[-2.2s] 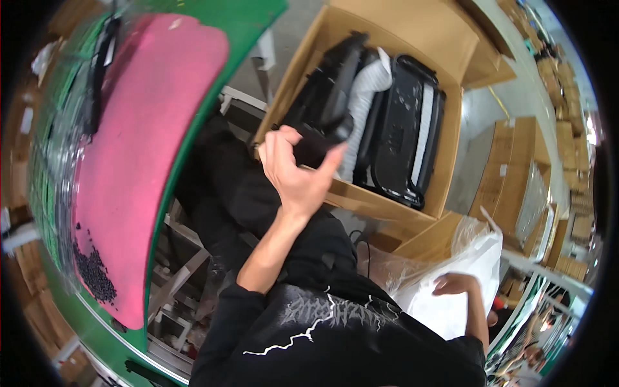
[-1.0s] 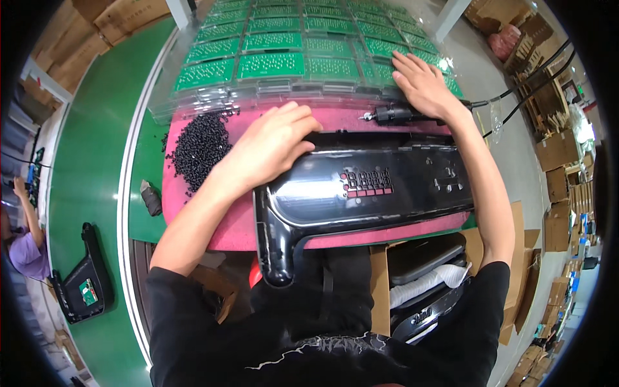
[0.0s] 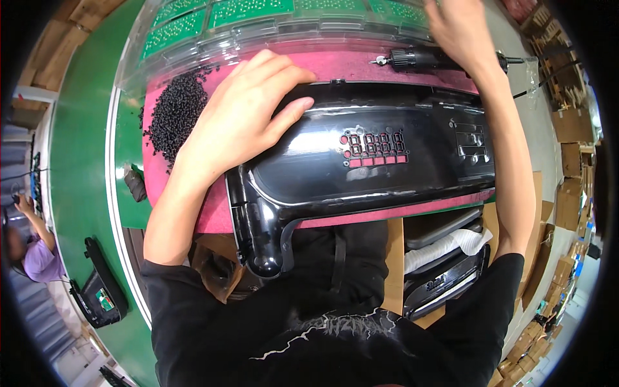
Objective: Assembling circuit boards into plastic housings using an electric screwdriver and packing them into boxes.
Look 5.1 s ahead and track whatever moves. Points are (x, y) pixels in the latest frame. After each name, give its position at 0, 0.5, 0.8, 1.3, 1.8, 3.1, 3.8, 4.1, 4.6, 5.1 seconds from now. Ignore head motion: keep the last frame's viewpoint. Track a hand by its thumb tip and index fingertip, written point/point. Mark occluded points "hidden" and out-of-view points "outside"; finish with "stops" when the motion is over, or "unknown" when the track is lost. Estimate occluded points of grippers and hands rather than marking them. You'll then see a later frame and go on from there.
black plastic housing: (374, 149) (357, 147) stops
green circuit board: hidden (359, 91) (368, 134) (360, 194) (364, 141) (347, 134) stops
black electric screwdriver: (440, 60) (440, 60) (440, 60) (440, 60) (440, 60) (440, 60) (429, 22) (427, 65) (397, 113) (407, 132)
left hand: (304, 105)/(302, 79) (310, 116)/(329, 46) (310, 166)/(341, 96) (310, 221)/(341, 160) (317, 174)/(333, 118) (234, 83)/(234, 67) (212, 117)/(210, 111) (256, 86)/(249, 81) (294, 108)/(301, 113) (307, 119)/(312, 118)
right hand: (427, 5)/outside (419, 79)/(382, 62) (435, 112)/(417, 96) (403, 225)/(413, 173) (408, 163)/(409, 120) (486, 73)/(493, 49) outside unknown

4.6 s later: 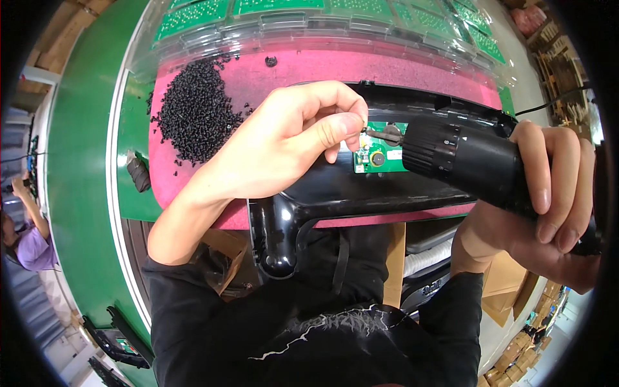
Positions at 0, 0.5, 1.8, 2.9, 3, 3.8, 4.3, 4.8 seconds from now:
black electric screwdriver: (498, 172) (502, 191) (511, 127) (490, 193) (490, 195) (470, 115) (471, 112) (488, 171)
left hand: (358, 120)/(361, 125) (373, 136)/(374, 134) (363, 176)/(366, 166) (376, 162)/(378, 150) (372, 154)/(376, 143) (351, 133)/(357, 112) (357, 136)/(362, 116) (375, 152)/(397, 122)
right hand: (584, 276)/(579, 232) (570, 303)/(583, 234) (560, 122)/(518, 94) (573, 288)/(579, 213) (572, 287)/(578, 205) (552, 119)/(465, 68) (548, 118)/(453, 68) unknown

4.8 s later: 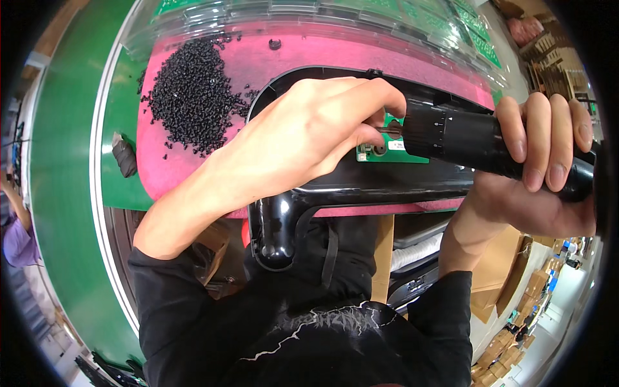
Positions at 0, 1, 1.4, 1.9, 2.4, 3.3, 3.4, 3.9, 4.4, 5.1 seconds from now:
black electric screwdriver: (493, 145) (483, 168) (478, 170) (479, 151) (491, 168) (519, 155) (518, 155) (513, 157) (518, 128) (510, 109)
left hand: (374, 135)/(398, 105) (366, 108)/(349, 108) (360, 123)/(349, 111) (357, 135)/(354, 120) (369, 142)/(376, 131) (368, 295)/(379, 264) (366, 295)/(379, 263) (251, 221)/(236, 160) unknown
right hand: (595, 207)/(578, 141) (563, 242)/(525, 140) (553, 263)/(518, 148) (556, 190)/(467, 105) (588, 240)/(581, 173) (572, 173)/(535, 121) (571, 178)/(534, 123) (564, 176)/(517, 123) (547, 116)/(527, 106) unknown

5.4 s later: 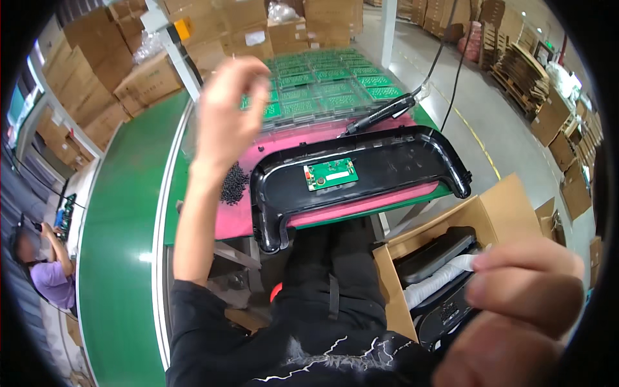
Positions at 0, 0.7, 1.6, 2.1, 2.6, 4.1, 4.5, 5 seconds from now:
black plastic housing: (343, 174) (363, 137) (126, 227) (128, 233) stops
black plastic housing: (447, 314) (447, 314) (471, 320) (461, 310) (425, 206) (343, 194) stops
green circuit board: (331, 174) (279, 166) (127, 230) (130, 235) stops
green circuit board: hidden hidden hidden hidden hidden (307, 122) (320, 169) (323, 167)
left hand: (257, 98)/(252, 83) (193, 169)/(199, 151) (121, 246)/(126, 246) (234, 199)/(239, 196) (327, 178)/(325, 143) (308, 162)/(308, 132) (302, 202)/(319, 160) (303, 201)/(308, 168)
right hand: (486, 364)/(491, 370) (459, 238)/(469, 227) (469, 331)/(472, 338) (461, 318)/(460, 324) (438, 236)/(437, 240) (344, 141)/(328, 126) (371, 175)/(360, 171) (365, 191)/(359, 163)

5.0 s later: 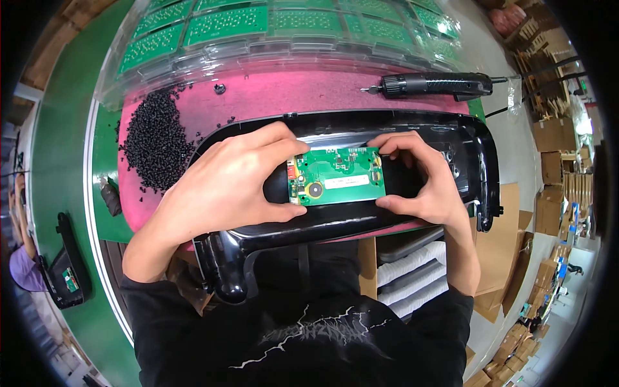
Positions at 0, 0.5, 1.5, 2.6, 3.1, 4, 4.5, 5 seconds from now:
green circuit board: (337, 176) (332, 172) (308, 154) stops
black electric screwdriver: (435, 85) (435, 85) (435, 85) (419, 124) (437, 167) (420, 160) (416, 148) (431, 118)
left hand: (288, 206)/(301, 151) (284, 207)/(303, 148) (196, 137)/(203, 106) (275, 124)/(283, 112) (274, 133)/(280, 118) (276, 139)/(289, 118) (259, 126)/(265, 119) (280, 165)/(280, 154)
right hand: (383, 202)/(385, 153) (380, 193)/(382, 150) (504, 112)/(513, 88) (559, 139)/(514, 71) (550, 309)/(561, 210) (523, 293)/(534, 188) (513, 188)/(475, 102) (458, 97)/(421, 68)

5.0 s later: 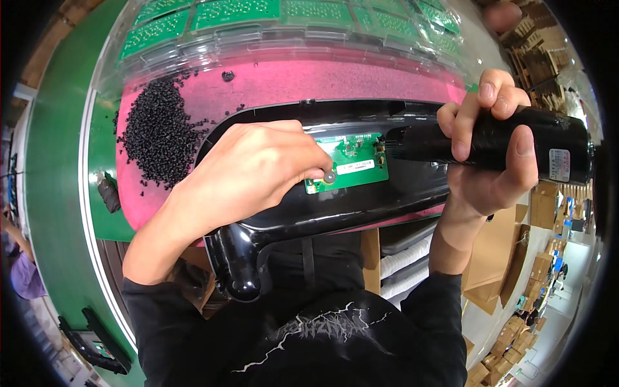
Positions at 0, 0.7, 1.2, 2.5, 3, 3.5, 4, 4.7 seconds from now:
black electric screwdriver: (484, 143) (469, 134) (473, 119) (425, 147) (411, 97) (435, 150) (455, 185) (431, 199)
left hand: (318, 178)/(317, 165) (297, 173)/(298, 170) (303, 174)/(302, 168) (304, 113)/(279, 126) (304, 125)/(298, 115) (306, 156)/(296, 141) (322, 169)/(325, 153) (312, 129)/(302, 125)
right hand: (529, 146)/(498, 105) (533, 146)/(493, 93) (502, 123)/(454, 77) (509, 204)/(450, 110) (439, 105)/(367, 68) (540, 170)/(451, 95) (577, 253)/(557, 169) (513, 278)/(478, 177)

